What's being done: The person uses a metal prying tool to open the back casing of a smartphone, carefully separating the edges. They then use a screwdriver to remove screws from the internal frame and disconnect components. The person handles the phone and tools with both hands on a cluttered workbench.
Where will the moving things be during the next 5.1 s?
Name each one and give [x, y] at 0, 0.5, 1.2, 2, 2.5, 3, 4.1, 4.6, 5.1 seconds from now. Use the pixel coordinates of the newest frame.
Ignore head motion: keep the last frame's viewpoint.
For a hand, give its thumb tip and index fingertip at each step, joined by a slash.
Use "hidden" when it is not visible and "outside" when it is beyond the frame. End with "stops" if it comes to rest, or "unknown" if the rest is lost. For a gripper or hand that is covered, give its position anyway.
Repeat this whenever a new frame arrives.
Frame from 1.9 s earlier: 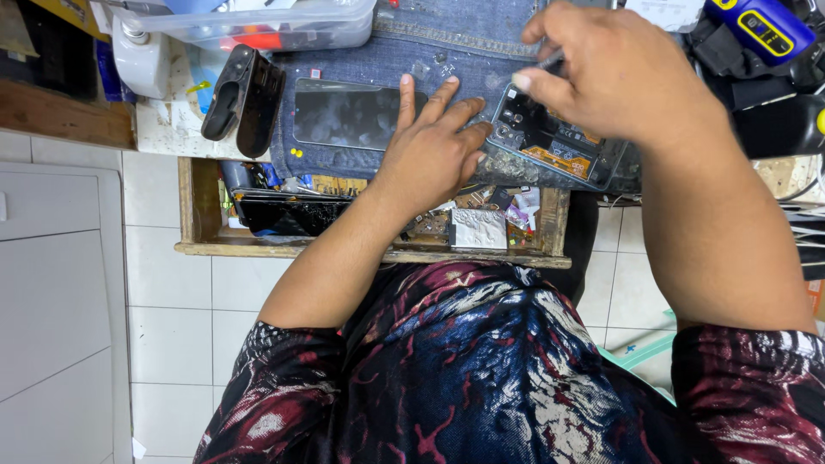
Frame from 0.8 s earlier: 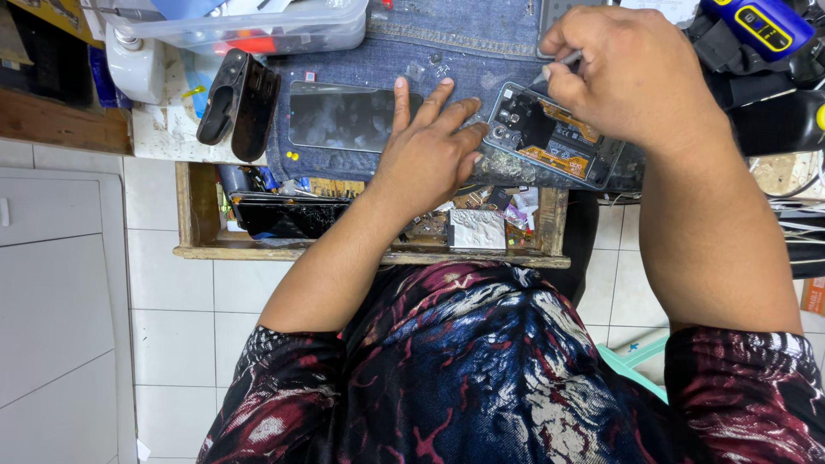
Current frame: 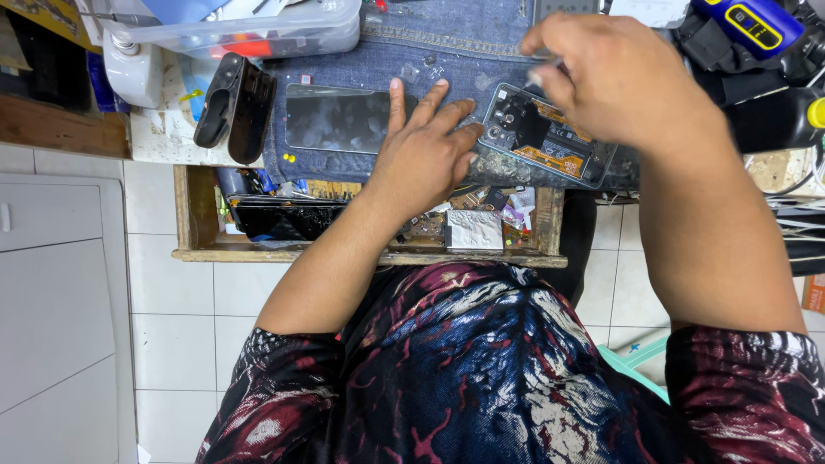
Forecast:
blue smartphone with open back: [549, 137] [549, 137] [549, 137] [549, 137] [553, 142] [545, 138] [559, 101] [588, 85] [626, 77]
silver screwdriver with red cap: [552, 70] [548, 66] [557, 70] [571, 77] [604, 105] [590, 99] hidden hidden [576, 109]
left hand: [469, 159]/[479, 132] [469, 158]/[480, 132] [469, 159]/[480, 132] [468, 159]/[481, 130] [472, 158]/[516, 90] [465, 159]/[512, 83] [476, 91]/[494, 52] [463, 82]/[483, 50] [481, 111]/[477, 88]
right hand: [544, 76]/[535, 48] [529, 68]/[542, 47] [557, 76]/[551, 62] [574, 79]/[568, 66] [624, 117]/[629, 113] [606, 120]/[612, 114] [607, 83]/[596, 78] [641, 64]/[627, 61] [698, 63]/[695, 67]

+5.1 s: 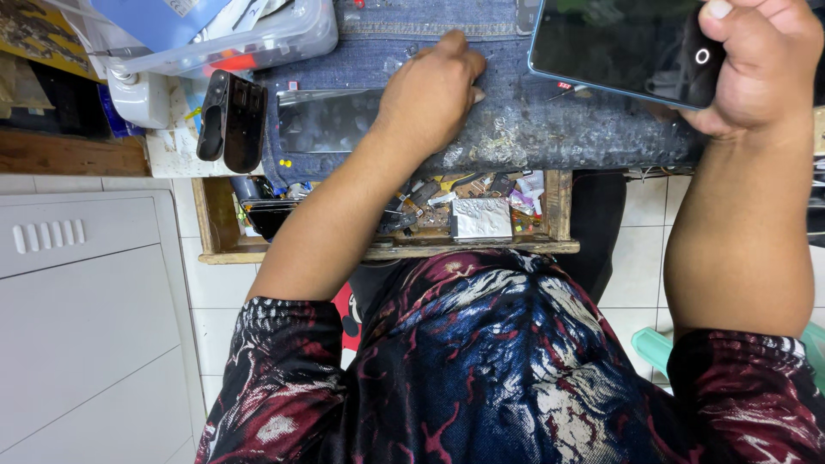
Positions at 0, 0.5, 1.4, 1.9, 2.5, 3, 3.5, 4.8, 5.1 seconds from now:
blue smartphone with open back: [629, 46] [637, 53] [625, 61] [641, 47] [652, 45] [640, 46] [653, 48] [671, 48] [672, 50]
left hand: [480, 98]/[474, 75] [543, 126]/[501, 52] [534, 127]/[511, 51] [489, 118]/[498, 63] [477, 57]/[486, 47] [510, 81]/[517, 48] [514, 67]/[519, 61] unknown
right hand: [714, 20]/[709, 25] [726, 33]/[700, 26] [711, 45]/[696, 28] [741, 33]/[726, 8] [746, 38]/[735, 7] [733, 36]/[719, 11] [745, 41]/[730, 20] [771, 36]/[747, 65] [773, 30]/[753, 66]

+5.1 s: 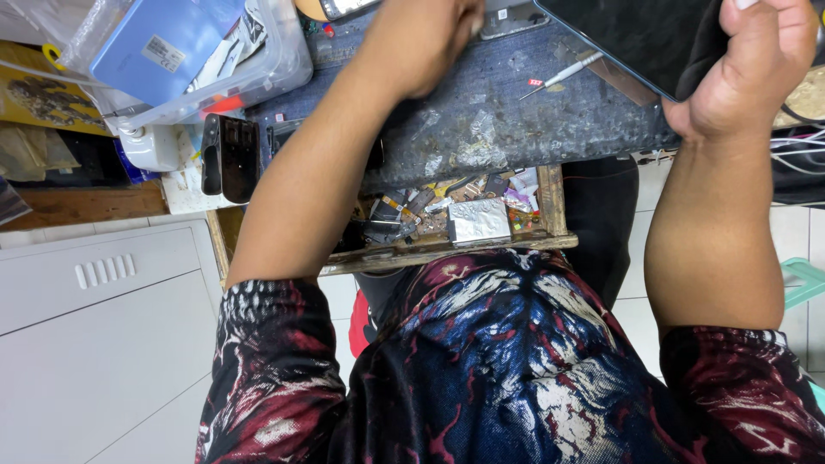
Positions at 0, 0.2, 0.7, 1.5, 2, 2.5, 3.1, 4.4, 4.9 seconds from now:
blue smartphone with open back: [638, 30] [638, 28] [627, 27] [625, 31] [628, 23] [632, 30] [632, 31] [655, 19] [575, 31]
left hand: [475, 37]/[470, 30] [476, 75]/[479, 57] [485, 70]/[481, 67] [487, 65]/[491, 48] [474, 14]/outside [462, 66]/[459, 47] [455, 96]/[454, 81] unknown
right hand: outside/[731, 33] outside/[724, 27] outside/[717, 35] outside/[713, 38] [732, 3]/outside [731, 16]/outside [733, 16]/outside [757, 4]/outside [660, 48]/[666, 19]

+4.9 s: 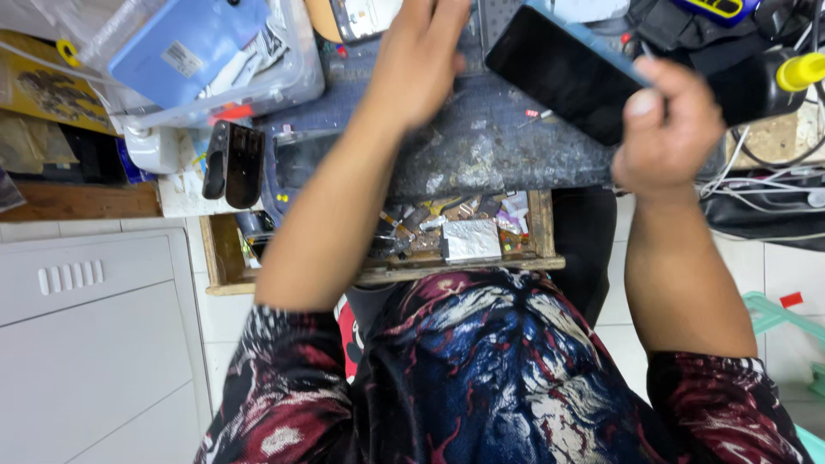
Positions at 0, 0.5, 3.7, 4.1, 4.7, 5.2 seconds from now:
blue smartphone with open back: [570, 72] [452, 113] hidden [412, 62] [405, 92] [399, 88]
right hand: [643, 93]/[648, 69] [476, 158]/[469, 152] unknown

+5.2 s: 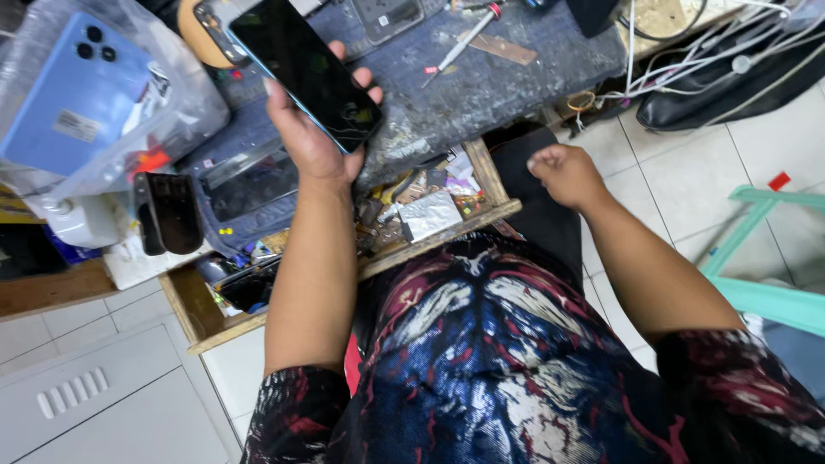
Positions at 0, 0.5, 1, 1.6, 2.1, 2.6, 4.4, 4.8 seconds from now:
blue smartphone with open back: [305, 72] [343, 100] [354, 112] [337, 102] [354, 113] hidden [371, 116] [350, 82]
small purple packet: [460, 174] [508, 184] [568, 196] [504, 188] [410, 191] stops
left hand: [267, 83]/[322, 45] [289, 78]/[340, 64] [289, 89]/[345, 75] [276, 81]/[329, 61] [291, 90]/[346, 75] unknown
right hand: [527, 146]/[528, 143] [456, 187]/[452, 180] [581, 187]/[572, 180] [516, 179]/[506, 173] [510, 139]/[499, 133] [432, 185]/[417, 174] [451, 177]/[458, 175] [450, 182]/[451, 171]

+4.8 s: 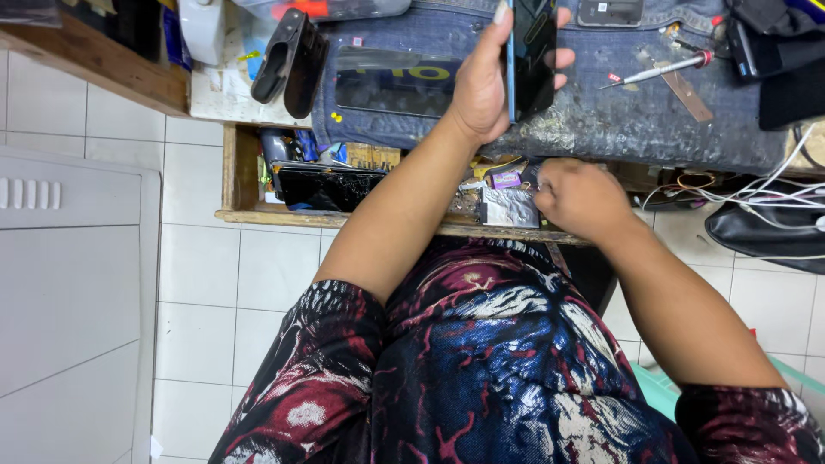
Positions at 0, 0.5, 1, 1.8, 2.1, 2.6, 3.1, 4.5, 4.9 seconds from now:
blue smartphone with open back: [532, 52] [529, 54] [551, 53] [529, 45] [525, 57] [594, 49] [605, 111] [589, 94] [594, 70]
thin metal ejector pin: hidden [606, 147] [624, 126] [610, 106] [585, 127] [718, 88] [700, 103] [653, 82] [654, 39]
left hand: [501, 13]/[554, 8] [493, 11]/outside [508, 24]/[562, 28] [513, 40]/[540, 17] [511, 37]/[535, 21] [568, 75]/[569, 42] [556, 117]/[584, 97] [577, 107]/[584, 86] [583, 97]/[591, 64]
right hand: [543, 195]/[549, 186] [624, 154]/[624, 149] [654, 111]/[668, 107] [616, 114]/[628, 116] [565, 133]/[591, 136] [720, 100]/[739, 100] [699, 97]/[719, 93] [655, 86]/[675, 84] [649, 44]/[672, 50]

